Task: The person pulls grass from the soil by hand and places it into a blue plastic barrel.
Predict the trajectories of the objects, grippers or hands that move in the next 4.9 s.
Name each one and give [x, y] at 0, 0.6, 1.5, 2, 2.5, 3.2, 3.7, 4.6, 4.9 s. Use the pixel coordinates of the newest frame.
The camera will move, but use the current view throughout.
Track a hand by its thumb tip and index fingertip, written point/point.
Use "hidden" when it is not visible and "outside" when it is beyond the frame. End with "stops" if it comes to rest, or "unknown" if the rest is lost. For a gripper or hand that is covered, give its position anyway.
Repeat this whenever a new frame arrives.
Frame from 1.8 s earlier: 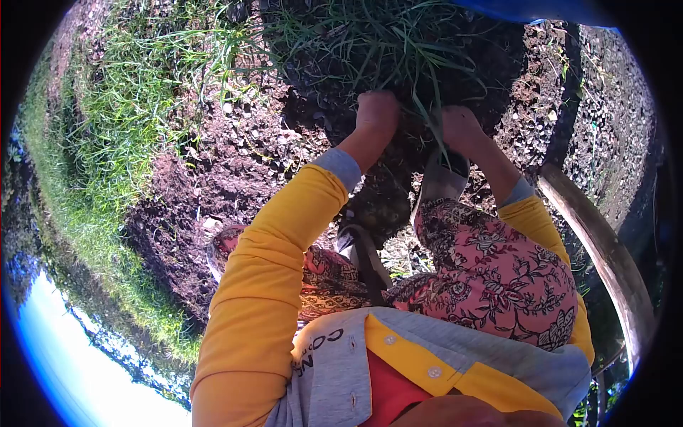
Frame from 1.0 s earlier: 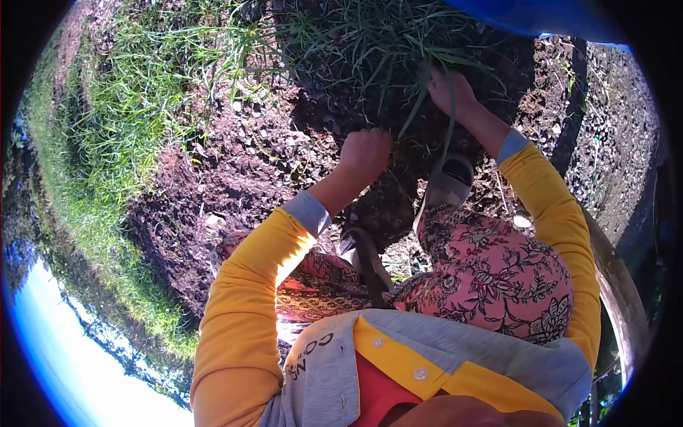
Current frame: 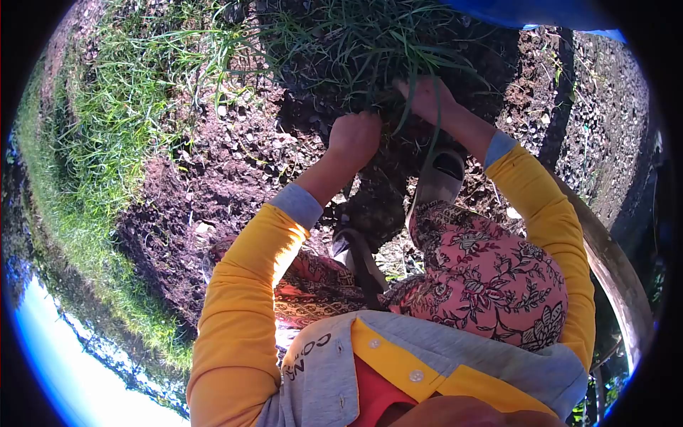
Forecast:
grass clump with muddy roots: [403, 90] [441, 46] [541, 113] [527, 106] [563, 114] [573, 73] [582, 105] [500, 19] [472, 34]
small bunch of thin weeds: [374, 110] [371, 115] [394, 119] [405, 129] [408, 128] [383, 122] [379, 121] [396, 137] [388, 158]
left hand: [370, 130]/[368, 128] [368, 134]/[365, 132] [384, 133]/[383, 130] [394, 133]/[391, 128] [401, 129]/[393, 124] [376, 126]/[367, 122] [373, 124]/[362, 123] [384, 146]/[379, 143] [373, 171]/[372, 168]
right hand: [404, 89]/[405, 87] [433, 58]/[430, 51] [527, 109]/[532, 106] [511, 106]/[516, 113] [553, 110]/[552, 120] [578, 76]/[572, 78] [592, 102]/[587, 104] [489, 26]/[497, 28] [457, 41]/[468, 38]

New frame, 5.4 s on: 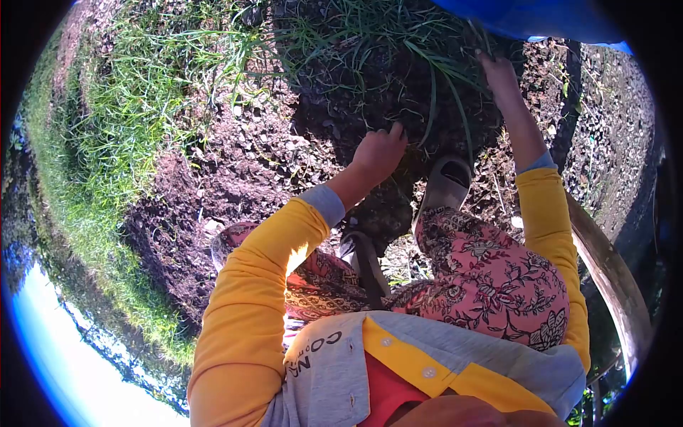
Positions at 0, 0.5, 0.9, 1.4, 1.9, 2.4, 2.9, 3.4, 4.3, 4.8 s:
grass clump with muddy roots: [486, 48] [515, 99] [517, 108] [402, 162] [393, 78] [378, 106] [412, 104] [489, 153] hidden hidden
small bunch of thin weeds: [397, 128] [376, 109] [391, 146] [358, 156] [332, 151] [330, 132] [377, 120] hidden hidden hidden
long-leaved grass tuft: [432, 59] [432, 59] [432, 59] [432, 59] [432, 59] [432, 59] [432, 59] [432, 59] [432, 59] [427, 20]
left hand: [392, 150]/[396, 139] [379, 124]/[376, 121] [382, 154]/[381, 154] [349, 162]/[346, 164] [323, 162]/[321, 164] [328, 137]/[319, 140] [365, 128]/[359, 126] [475, 191]/[486, 174] [395, 155]/[396, 142] [390, 106]/[388, 93]
right hand: [477, 49]/[482, 56] [503, 99]/[510, 100] [512, 103]/[516, 105] [421, 167]/[422, 158] [396, 84]/[395, 81] [404, 106]/[401, 100] [416, 112]/[422, 127] [499, 158]/[495, 156] [432, 107]/[414, 89] [410, 37]/[407, 29]

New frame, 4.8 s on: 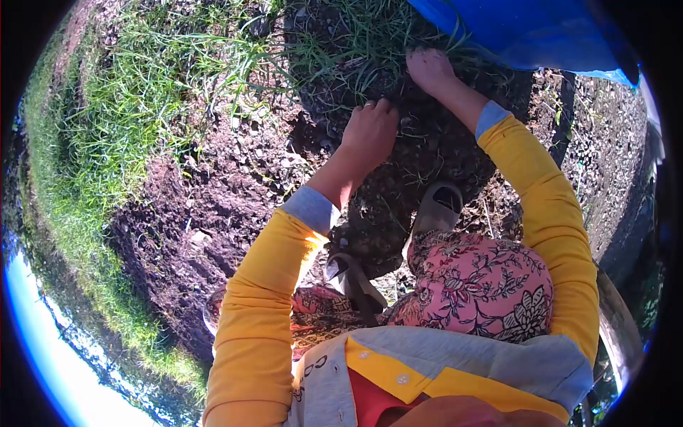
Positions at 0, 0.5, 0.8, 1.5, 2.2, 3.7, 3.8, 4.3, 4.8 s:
long-leaved grass tuft: [432, 47] [436, 48] [433, 52] [434, 76] [419, 54] [423, 38] [419, 36] [437, 14] [448, 11]
left hand: [392, 131]/[390, 119] [383, 128]/[382, 121] [373, 138]/[371, 125] [371, 144]/[376, 130] [375, 56]/[370, 57] [346, 87]/[341, 84] [341, 90]/[337, 88] [344, 90]/[339, 89] [358, 85]/[351, 83]
right hand: [415, 63]/[413, 55] [414, 60]/[414, 58] [416, 67]/[417, 68] [416, 87]/[428, 90] [400, 55]/[406, 54] [407, 43]/[418, 43] [408, 47]/[420, 48] [418, 21]/[428, 30] [414, 20]/[425, 27]

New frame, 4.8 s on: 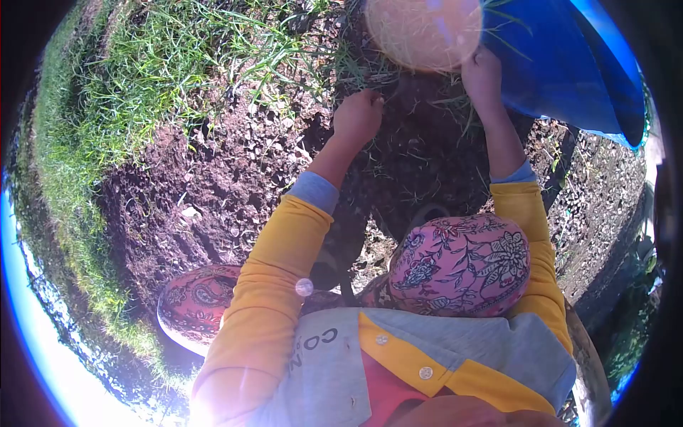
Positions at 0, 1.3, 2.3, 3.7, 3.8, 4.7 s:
long-leaved grass tuft: [476, 51] [459, 89] [510, 104] [487, 89] [487, 87] [548, 226]
left hand: [380, 100]/[374, 97] [393, 113]/[385, 108] [394, 111]/[386, 108] [377, 105]/[368, 106] [376, 105]/[367, 107] [360, 87]/[352, 91]
right hand: [445, 54]/[453, 61] [454, 105]/[455, 104] [492, 112]/[499, 118] [475, 100]/[480, 86] [473, 102]/[479, 90] [572, 211]/[565, 207]

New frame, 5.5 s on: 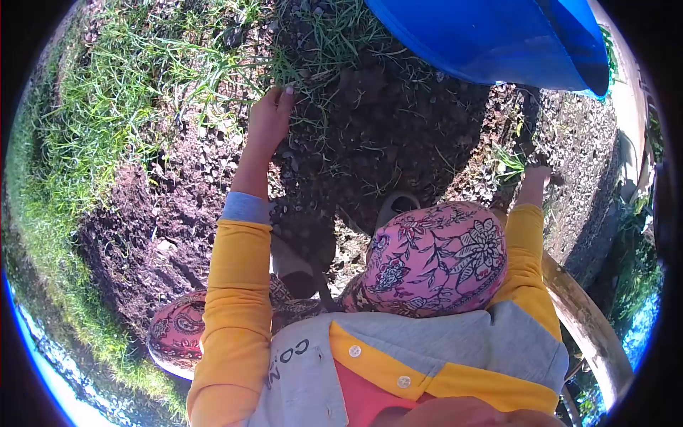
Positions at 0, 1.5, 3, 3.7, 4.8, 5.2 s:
long-leaved grass tuft: [525, 169] [536, 152] [512, 131] [508, 126] [447, 88] [417, 60]
left hand: [290, 90]/[285, 94] [305, 90]/[297, 90] [313, 93]/[308, 93] [304, 96]/[300, 96] [314, 104]/[309, 102] [314, 111]/[309, 108]
right hand: [546, 158]/[542, 152] [531, 141]/[535, 153] [503, 122]/[506, 125] [497, 123]/[500, 136] [438, 107]/[447, 101] [420, 81]/[420, 78]

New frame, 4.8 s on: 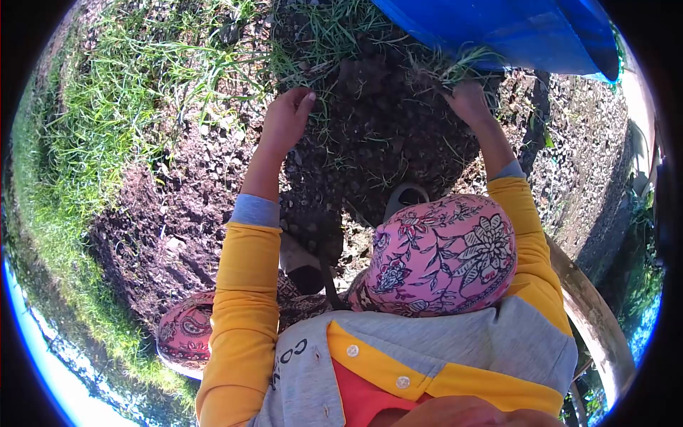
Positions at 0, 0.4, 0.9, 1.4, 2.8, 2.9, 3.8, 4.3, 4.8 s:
long-leaved grass tuft: [452, 75] [419, 47] [420, 62] [528, 146] [518, 136] [516, 135] [500, 115] [545, 106] [512, 116]
right hand: [443, 95]/[453, 89] [424, 68]/[424, 65] [407, 85]/[418, 83] [520, 134]/[517, 137] [513, 150]/[516, 154] [503, 161]/[508, 160] [488, 127]/[493, 128] [539, 119]/[542, 118] [493, 115]/[503, 115]

